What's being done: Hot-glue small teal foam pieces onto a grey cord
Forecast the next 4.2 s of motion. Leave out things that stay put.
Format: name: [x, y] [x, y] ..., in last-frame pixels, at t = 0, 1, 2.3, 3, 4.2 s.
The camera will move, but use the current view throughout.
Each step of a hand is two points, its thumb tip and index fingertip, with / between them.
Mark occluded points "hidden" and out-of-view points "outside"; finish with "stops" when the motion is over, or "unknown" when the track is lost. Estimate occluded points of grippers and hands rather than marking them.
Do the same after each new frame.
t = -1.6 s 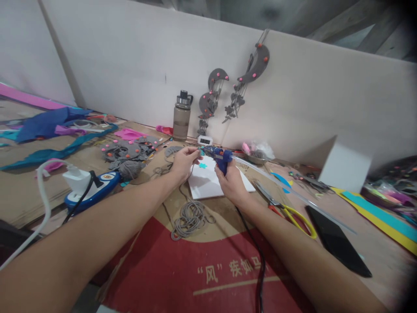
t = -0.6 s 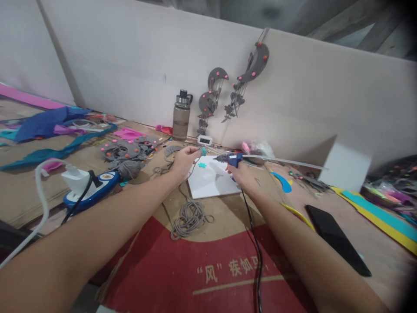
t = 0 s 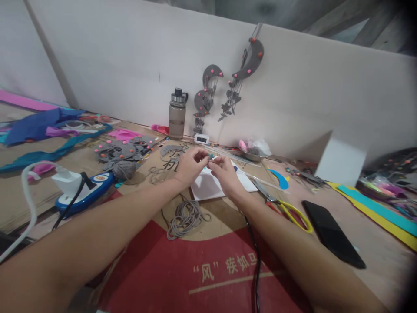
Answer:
right hand: [211, 162]/[217, 161] [218, 159]/[217, 163] stops

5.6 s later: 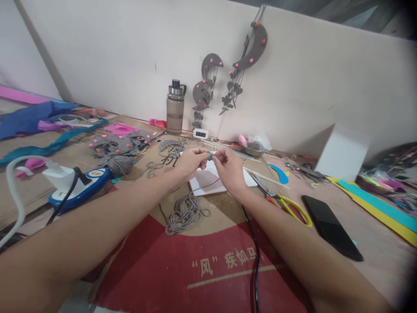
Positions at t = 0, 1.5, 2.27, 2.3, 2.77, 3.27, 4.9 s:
small teal foam piece: [212, 156] [213, 157] [212, 159] [212, 159] [211, 162] stops
left hand: [213, 155]/[209, 157] [213, 156]/[209, 159] [212, 159]/[209, 162] stops

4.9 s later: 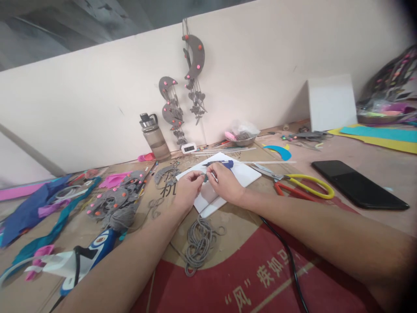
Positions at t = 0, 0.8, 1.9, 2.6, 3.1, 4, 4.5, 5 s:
small teal foam piece: [205, 177] [207, 176] [205, 176] [205, 176] [206, 178] [191, 172] hidden hidden
loosely coiled grey cord: [200, 241] [200, 242] [200, 241] [201, 241] [199, 241] [201, 241] [191, 249] [151, 257]
left hand: [207, 176]/[205, 178] [207, 175]/[206, 176] [206, 178]/[207, 177] [204, 175]/[203, 176] [207, 176]/[206, 175] [190, 170]/[190, 170] unknown
right hand: [209, 173]/[208, 175] [210, 172]/[209, 174] [210, 174]/[208, 174] [208, 175]/[207, 175] [210, 175]/[209, 176] [199, 182]/[197, 186] [178, 194]/[178, 204] outside

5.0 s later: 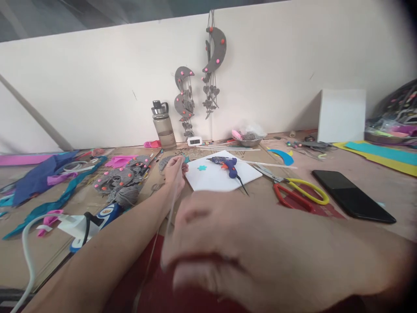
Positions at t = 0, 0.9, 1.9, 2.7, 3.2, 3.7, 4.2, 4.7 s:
loosely coiled grey cord: [171, 217] [215, 248] [216, 244] [215, 251] [216, 243] [216, 244] [182, 210] [221, 235]
right hand: [184, 268]/[178, 283] [197, 181]/[198, 183] [194, 186]/[194, 169] [179, 222]/[178, 221] [200, 181]/[200, 167] [193, 194]/[190, 193] [164, 290]/[171, 282] outside

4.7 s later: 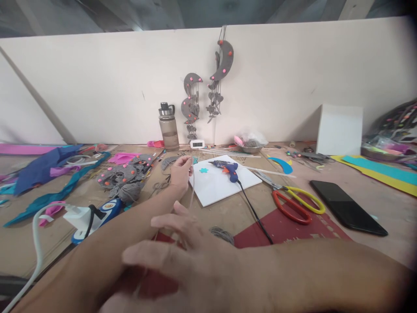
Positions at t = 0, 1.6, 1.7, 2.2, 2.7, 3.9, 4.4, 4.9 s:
blue hot glue gun: [229, 168] [229, 168] [229, 168] [229, 168] [229, 168] [232, 152] [219, 159] [215, 162]
small teal foam piece: [195, 160] [202, 160] [204, 162] [209, 168] [210, 167] [199, 162] [197, 162] [195, 161]
loosely coiled grey cord: [220, 236] [214, 254] [213, 253] [212, 249] stops
left hand: [194, 158]/[192, 159] [202, 158]/[200, 159] [203, 159]/[202, 160] [209, 167]/[208, 168] [210, 168]/[208, 169] [199, 160]/[198, 162] [196, 159]/[195, 161] [194, 158]/[194, 159]
right hand: [169, 312]/[154, 307] [189, 240]/[181, 226] [186, 239]/[178, 225] [181, 243]/[168, 233] [223, 145]/[216, 141] [227, 161]/[226, 161] [215, 169]/[214, 166] [212, 173]/[212, 168]

